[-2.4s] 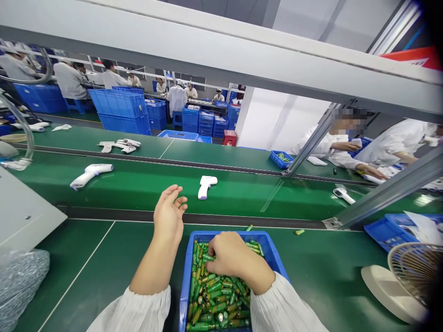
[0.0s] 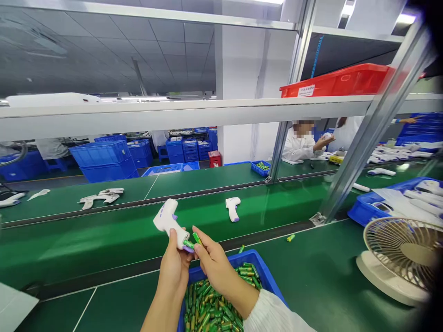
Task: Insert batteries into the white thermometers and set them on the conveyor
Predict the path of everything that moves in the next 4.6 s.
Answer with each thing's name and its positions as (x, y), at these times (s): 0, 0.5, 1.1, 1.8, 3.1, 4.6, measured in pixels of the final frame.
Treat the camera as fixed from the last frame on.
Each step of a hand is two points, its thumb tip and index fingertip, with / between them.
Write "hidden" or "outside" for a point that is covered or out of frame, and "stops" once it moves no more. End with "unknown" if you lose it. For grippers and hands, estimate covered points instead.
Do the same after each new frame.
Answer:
white and purple thermometer: (170, 222) (195, 235) (188, 236) (190, 236) (195, 206) (195, 206)
green battery: (197, 238) (210, 231) (198, 240) hidden hidden hidden
left hand: (176, 227)/(185, 229) (194, 235)/(197, 236) (191, 236)/(192, 238) (191, 236)/(193, 240) (208, 212)/(207, 210) (210, 215)/(213, 216)
right hand: (195, 244)/(192, 226) (211, 232)/(205, 228) (203, 241)/(199, 236) (195, 252)/(191, 240) (221, 221)/(209, 236) (210, 212)/(208, 218)

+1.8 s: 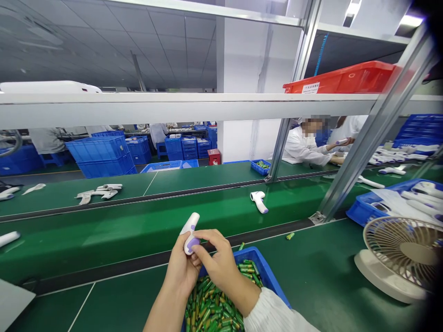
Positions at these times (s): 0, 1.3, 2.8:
white and purple thermometer: (190, 232) (196, 202) (196, 202)
left hand: (191, 232)/(193, 236) (209, 208)/(207, 206) (210, 211)/(213, 213)
right hand: (196, 248)/(192, 236) (222, 218)/(210, 232) (210, 209)/(208, 215)

